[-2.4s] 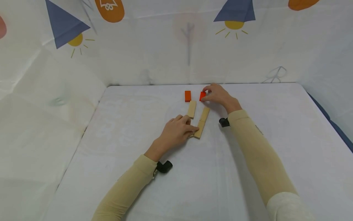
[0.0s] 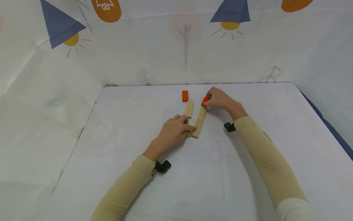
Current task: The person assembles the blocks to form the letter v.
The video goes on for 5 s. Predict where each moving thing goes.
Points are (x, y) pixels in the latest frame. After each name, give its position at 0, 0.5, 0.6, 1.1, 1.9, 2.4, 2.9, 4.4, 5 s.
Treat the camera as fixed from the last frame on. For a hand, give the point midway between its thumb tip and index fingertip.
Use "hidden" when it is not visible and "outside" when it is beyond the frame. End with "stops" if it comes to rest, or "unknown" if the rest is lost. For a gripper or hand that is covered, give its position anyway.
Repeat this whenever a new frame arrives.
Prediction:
right hand: (207, 101) (208, 101) (208, 102) (208, 102) (208, 102) (208, 102) (207, 102) (206, 101) (204, 108)

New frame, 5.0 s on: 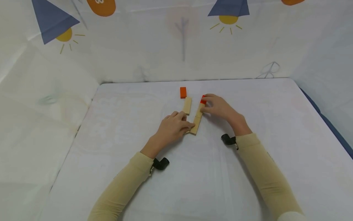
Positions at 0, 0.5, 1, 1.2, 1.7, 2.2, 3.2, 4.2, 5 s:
left hand: (193, 127) (193, 128) (192, 127) (193, 127) (192, 127) (189, 127) (183, 127) (178, 117) (186, 110)
right hand: (202, 105) (201, 108) (200, 111) (200, 113) (199, 116) (197, 121) (194, 128) stops

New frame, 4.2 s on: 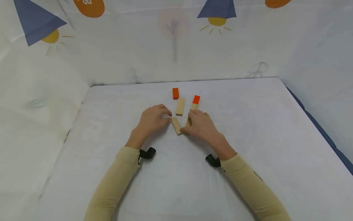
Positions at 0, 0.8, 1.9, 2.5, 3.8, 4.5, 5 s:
plain wooden block: (180, 107) (180, 107) (181, 106) (181, 106) (175, 105) (171, 106) (171, 109)
left hand: (170, 118) (179, 110) (180, 109) (181, 109) (175, 108) (170, 109) (170, 111)

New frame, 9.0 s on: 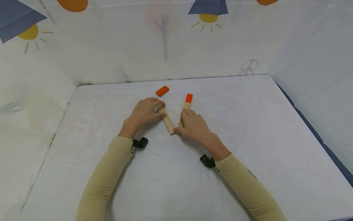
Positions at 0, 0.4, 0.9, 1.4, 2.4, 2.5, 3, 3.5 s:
left hand: (165, 111) (165, 111) (165, 111) (165, 111) (164, 110) (164, 108) (158, 99) (158, 92)

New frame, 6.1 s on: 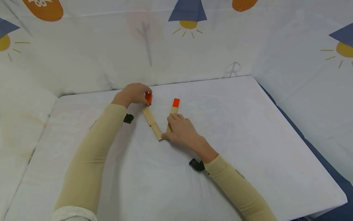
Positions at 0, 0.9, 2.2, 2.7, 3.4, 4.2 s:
small red block: (148, 98) (142, 100) stops
left hand: (149, 99) (144, 100) (144, 103) stops

